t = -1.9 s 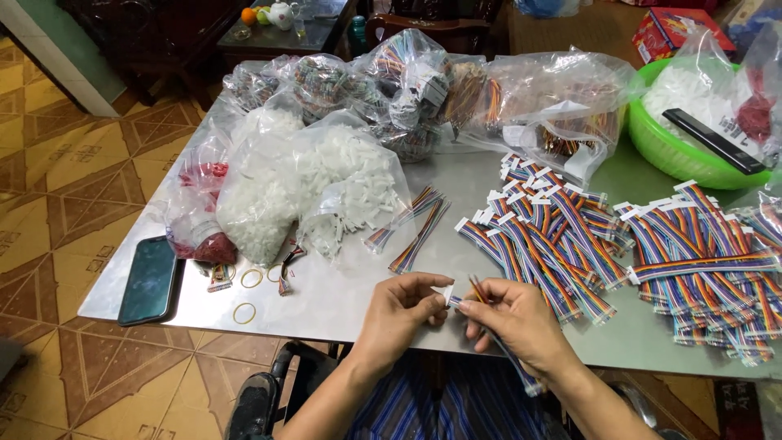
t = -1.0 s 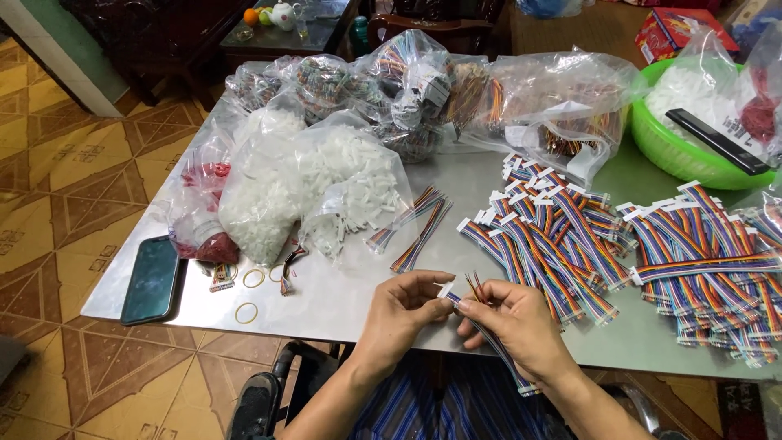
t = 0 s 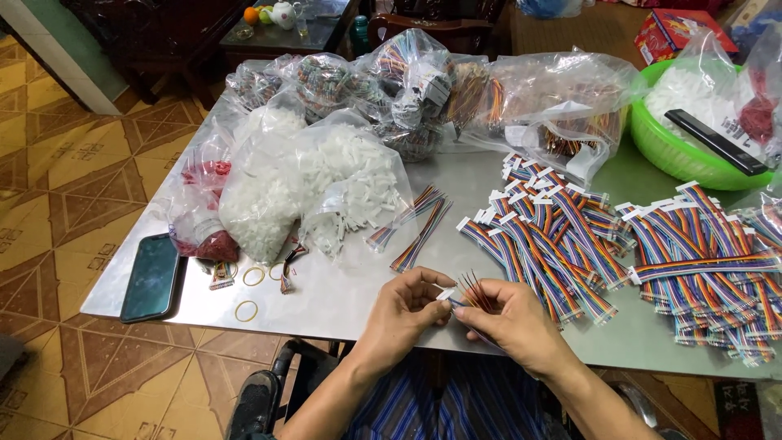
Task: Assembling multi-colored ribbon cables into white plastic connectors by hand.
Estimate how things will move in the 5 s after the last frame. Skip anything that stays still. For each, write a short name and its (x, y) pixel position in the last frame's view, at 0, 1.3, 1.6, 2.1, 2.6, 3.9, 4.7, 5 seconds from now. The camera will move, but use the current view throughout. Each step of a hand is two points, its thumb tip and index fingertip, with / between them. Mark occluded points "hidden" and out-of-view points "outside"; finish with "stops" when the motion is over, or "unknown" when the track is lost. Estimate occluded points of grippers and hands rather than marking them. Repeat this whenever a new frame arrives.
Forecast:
rainbow ribbon cable: (491, 339) (483, 341) (482, 353) (481, 338) (485, 335) stops
left hand: (452, 302)/(454, 287) (454, 308)/(452, 289) (446, 297)/(449, 287) (443, 292)/(450, 289) (443, 290)/(447, 287) (447, 282)/(445, 302) (442, 277)/(438, 303) (439, 277)/(435, 301)
right hand: (453, 311)/(459, 315) (451, 308)/(455, 315) (451, 308)/(455, 308) (456, 302)/(454, 309) (456, 300)/(455, 314) (450, 299)/(446, 307) (454, 290)/(451, 297) (450, 302)/(450, 310)

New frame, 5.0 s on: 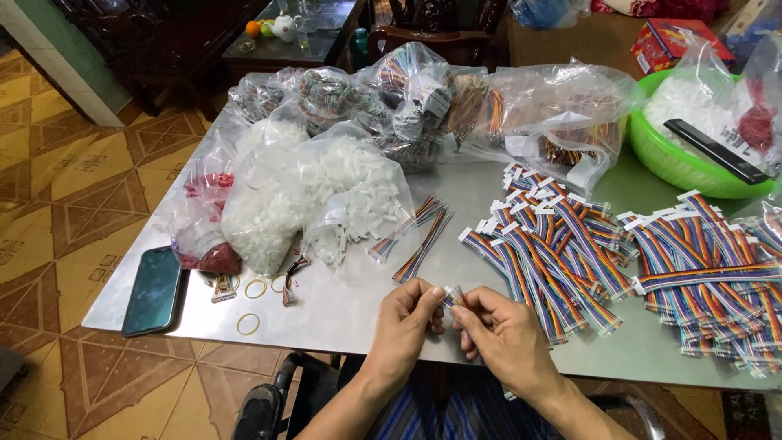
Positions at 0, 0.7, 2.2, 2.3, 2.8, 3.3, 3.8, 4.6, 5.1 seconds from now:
rainbow ribbon cable: (483, 342) (485, 346) (475, 299) (481, 317) (486, 364) (487, 376) (484, 359) (507, 377) (509, 379)
white plastic connector: (446, 292) (447, 297) (474, 233) (483, 247) (461, 301) (451, 318) (468, 313) (455, 312) (457, 315)
left hand: (441, 287)/(437, 312) (447, 291)/(442, 316) (481, 357)/(458, 366) (487, 372)/(460, 377) (478, 329)/(456, 297) (480, 316)/(470, 320) (471, 308)/(460, 320) (453, 306)/(456, 301) (455, 307)/(460, 304)
right hand: (452, 313)/(453, 320) (451, 316)/(459, 333) (475, 311)/(473, 306) (489, 299)/(486, 297) (473, 313)/(476, 324) (467, 327)/(467, 339) (470, 319)/(466, 323) (476, 319)/(471, 321) (475, 318)/(474, 326)

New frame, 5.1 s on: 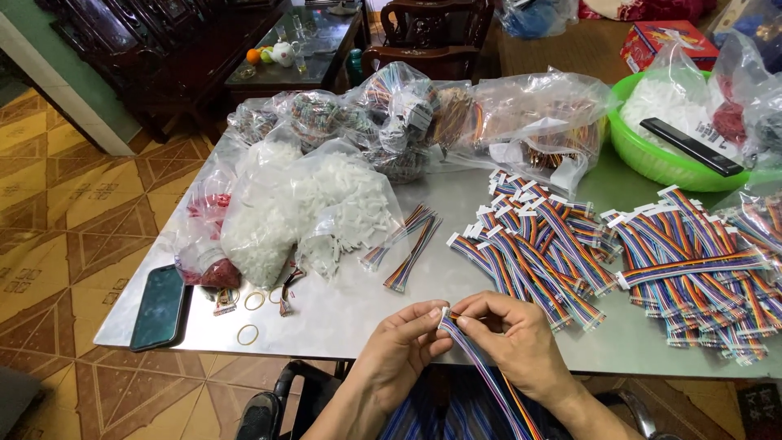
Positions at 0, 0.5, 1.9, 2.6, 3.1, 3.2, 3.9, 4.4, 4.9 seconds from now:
rainbow ribbon cable: (494, 376) (495, 375) (487, 356) (493, 350) (513, 338) (513, 338) (525, 260) stops
rainbow ribbon cable: (412, 254) (412, 254) (412, 254) (412, 254) (421, 247) (422, 247) (470, 277) (462, 266) (475, 274)
white plastic connector: (444, 318) (447, 314) (449, 312) (440, 312) (463, 282) (464, 282) (518, 222) stops
left hand: (441, 310)/(447, 308) (450, 320)/(448, 310) (447, 316)/(447, 310) (441, 311)/(432, 293) (397, 281)/(399, 284) (387, 283)/(398, 281) (449, 312)/(445, 292) (458, 316)/(441, 294) (457, 320)/(438, 298)
right hand: (460, 320)/(459, 327) (461, 322)/(459, 332) (453, 316)/(451, 327) (458, 327)/(462, 342) (486, 306)/(494, 323) (487, 305)/(496, 323) (460, 305)/(463, 311) (458, 315)/(461, 326) (467, 317)/(465, 318)

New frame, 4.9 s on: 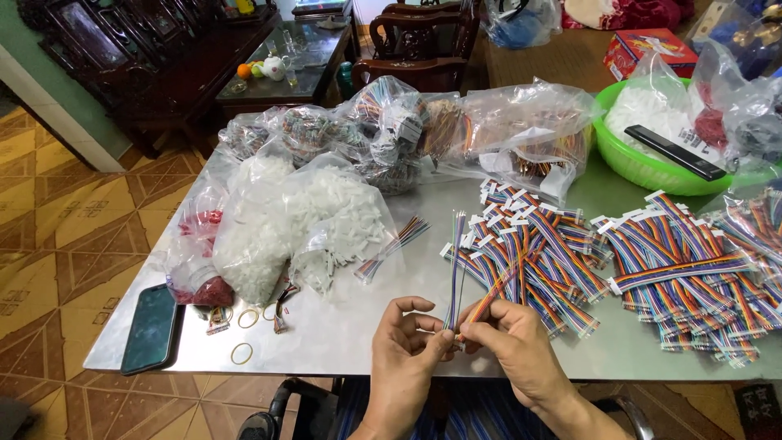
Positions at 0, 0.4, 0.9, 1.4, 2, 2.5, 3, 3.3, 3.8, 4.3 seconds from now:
rainbow ribbon cable: (468, 284) (475, 283) (475, 297) (479, 319) (476, 343) (460, 377) (472, 366) (482, 353) (485, 353) (480, 345)
left hand: (451, 331)/(432, 309) (458, 341)/(436, 314) (455, 353)/(438, 320) (456, 365)/(441, 335) (456, 397)/(450, 362) (452, 328)/(444, 333) (437, 315)/(431, 325) (376, 292)/(380, 281) (355, 257)/(353, 259) (426, 321)/(435, 319)
right hand: (462, 327)/(460, 328) (448, 331)/(444, 326) (449, 325)/(446, 326) (462, 311)/(467, 312) (468, 305)/(476, 303) (437, 339)/(443, 354) (442, 330)/(437, 332) (455, 316)/(451, 319) (451, 319)/(447, 326) (450, 319)/(445, 325)

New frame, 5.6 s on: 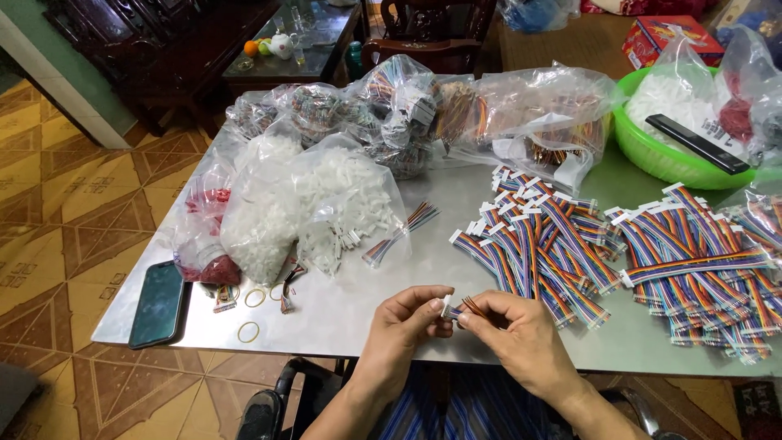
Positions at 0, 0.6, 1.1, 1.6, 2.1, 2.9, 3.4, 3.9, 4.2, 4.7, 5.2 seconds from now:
rainbow ribbon cable: (495, 346) (496, 348) (486, 347) (486, 346) (476, 341) (474, 345) (474, 344) (470, 345) (496, 324) (448, 295) (464, 316)
white plastic connector: (446, 306) (442, 318) (443, 309) (443, 308) (441, 304) (440, 303) (438, 301) (437, 304) (499, 263) (432, 230) (456, 250)
left hand: (443, 302)/(452, 292) (443, 318)/(451, 297) (438, 313)/(446, 299) (436, 314)/(447, 299) (441, 301)/(438, 319) (436, 297)/(430, 321) (436, 295)/(434, 317) (435, 300)/(431, 320) (498, 380)/(485, 351) (464, 348)/(445, 346) (467, 376)/(451, 335)
right hand: (460, 315)/(461, 326) (463, 319)/(465, 335) (453, 317)/(451, 330) (449, 321)/(453, 332) (445, 317)/(438, 323) (443, 315)/(439, 321) (440, 319)/(443, 328) (437, 319)/(440, 329) (496, 280)/(494, 280) (451, 333)/(451, 335) (470, 310)/(470, 314)

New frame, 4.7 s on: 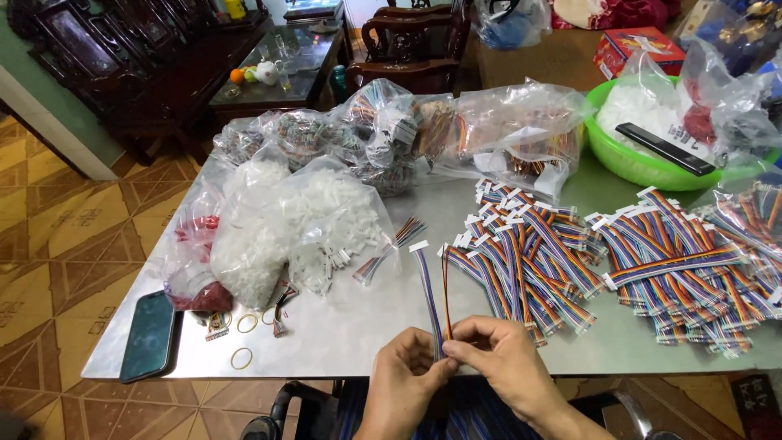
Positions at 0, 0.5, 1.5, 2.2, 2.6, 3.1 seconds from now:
rainbow ribbon cable: (439, 308) (455, 328) (466, 385) (481, 371) (484, 381) (485, 382)
white plastic connector: (419, 246) (444, 263) (433, 329) (424, 341) (432, 329) (431, 330)
left hand: (458, 360)/(438, 360) (462, 388)/(444, 348) (442, 325)/(430, 337) (430, 331)/(433, 318) (431, 323)/(436, 318) (432, 325)/(437, 320)
right hand: (443, 345)/(444, 348) (460, 322)/(461, 325) (441, 340)/(442, 348) (459, 322)/(455, 324) (451, 333)/(449, 340) (450, 333)/(448, 340)

